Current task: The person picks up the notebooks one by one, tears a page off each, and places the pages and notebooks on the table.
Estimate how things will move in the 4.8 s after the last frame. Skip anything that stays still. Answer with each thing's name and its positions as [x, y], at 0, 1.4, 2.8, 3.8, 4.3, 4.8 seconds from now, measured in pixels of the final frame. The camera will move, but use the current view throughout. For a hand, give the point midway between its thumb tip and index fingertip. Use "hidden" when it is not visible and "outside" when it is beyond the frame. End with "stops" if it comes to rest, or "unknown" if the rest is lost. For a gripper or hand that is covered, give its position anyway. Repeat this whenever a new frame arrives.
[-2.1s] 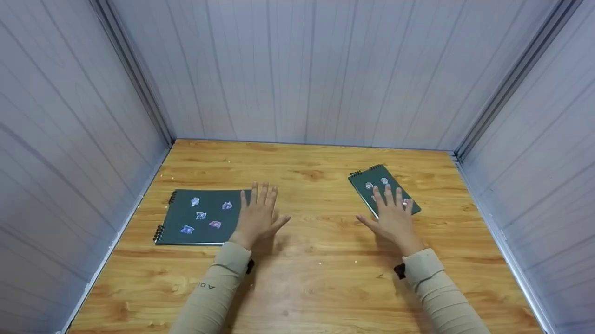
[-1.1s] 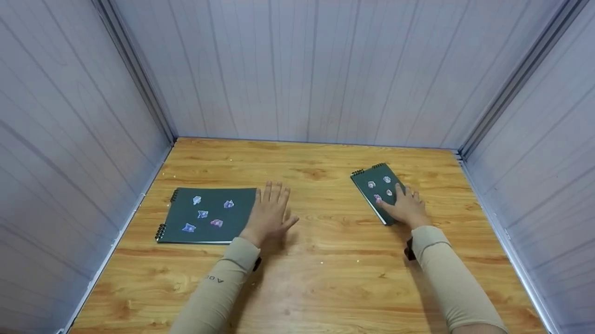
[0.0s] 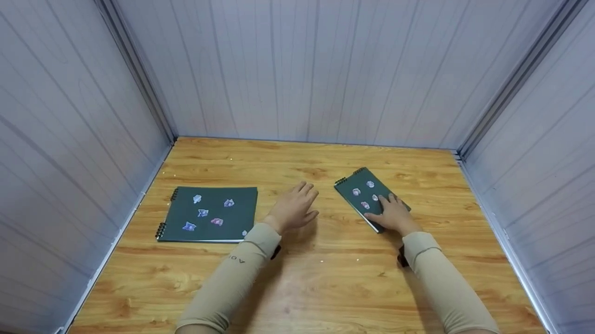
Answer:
small green spiral notebook with stickers: [372, 199] [346, 221] [347, 229] stops
left hand: [315, 200] [324, 219] [327, 236] [329, 235] [330, 236] [340, 230]
right hand: [369, 203] [345, 225] [360, 216] [371, 207] [371, 211] [370, 199]

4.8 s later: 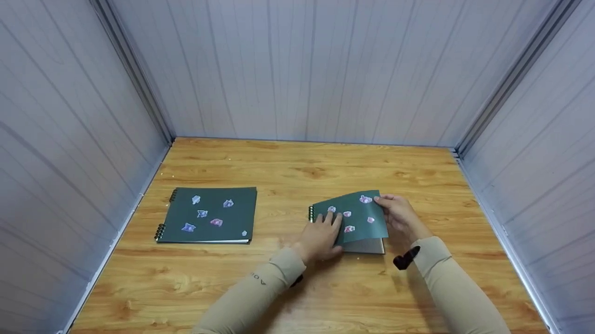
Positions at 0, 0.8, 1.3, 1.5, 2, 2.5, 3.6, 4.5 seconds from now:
white notebook page: hidden [356, 234] [354, 228] [355, 226] [367, 226] [379, 227] stops
left hand: [340, 229] [330, 213] [320, 206] [318, 207] [293, 196] [279, 219] [327, 217] unknown
right hand: [370, 198] [356, 196] [341, 222] [343, 228] unknown

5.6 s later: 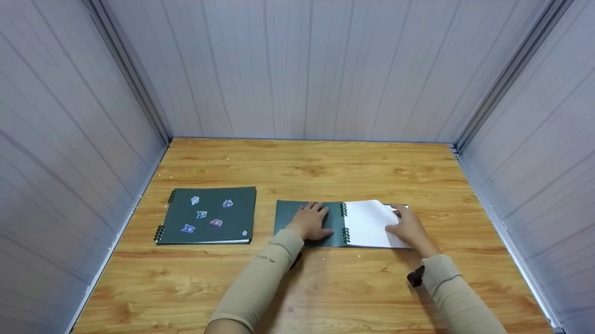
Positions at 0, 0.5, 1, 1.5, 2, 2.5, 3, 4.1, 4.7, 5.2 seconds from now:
white notebook page: [377, 224] [381, 223] [382, 223] [383, 224] [382, 226] [381, 228] [381, 229] [383, 234] [385, 236] [395, 261]
right hand: [386, 215] [401, 212] [398, 220] [402, 226] [399, 236] [396, 243] [396, 246] [404, 263] [409, 266] [419, 267]

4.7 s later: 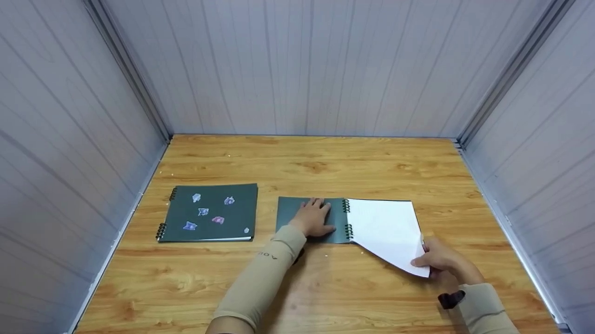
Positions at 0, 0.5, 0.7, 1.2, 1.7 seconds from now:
white notebook page: [388, 233] [398, 257] [405, 259] [409, 225] [404, 184]
right hand: [412, 262] [422, 264] [429, 260] [436, 223] [428, 185]

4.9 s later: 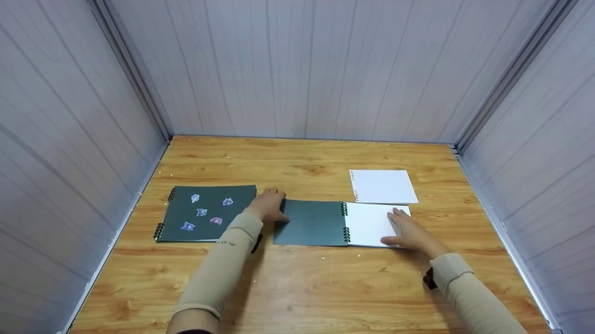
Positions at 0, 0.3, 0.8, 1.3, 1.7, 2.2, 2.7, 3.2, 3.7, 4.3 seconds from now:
small green spiral notebook with stickers: [345, 224] [345, 223] [336, 219] [343, 217] [361, 220] [368, 214] [368, 222] stops
left hand: [285, 205] [283, 191] [275, 198] [298, 204] [333, 209] [356, 226] [338, 223] [289, 209] [233, 208] [207, 212]
right hand: [382, 225] [380, 225] [370, 223] [368, 223] [376, 202] [390, 193] [396, 215] [396, 220] [394, 217] [357, 207]

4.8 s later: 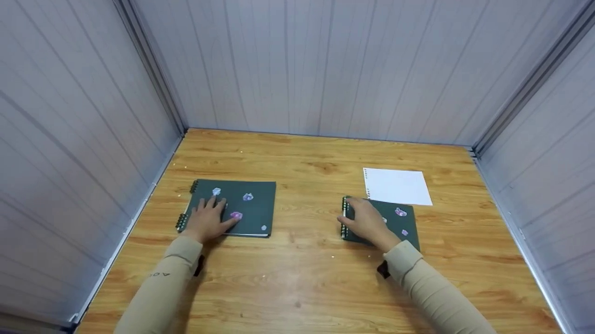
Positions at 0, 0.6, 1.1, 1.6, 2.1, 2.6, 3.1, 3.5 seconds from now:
large green spiral notebook with stickers: [228, 208] [273, 208] [292, 202] [294, 201] [294, 201] [295, 202] [293, 198] [292, 197]
left hand: [229, 207] [273, 208] [292, 203] [290, 208] [286, 211] [290, 211] [300, 202] [289, 187]
right hand: [338, 207] [322, 209] [313, 206] [318, 203] [329, 195] [327, 182] [319, 169] [316, 162]

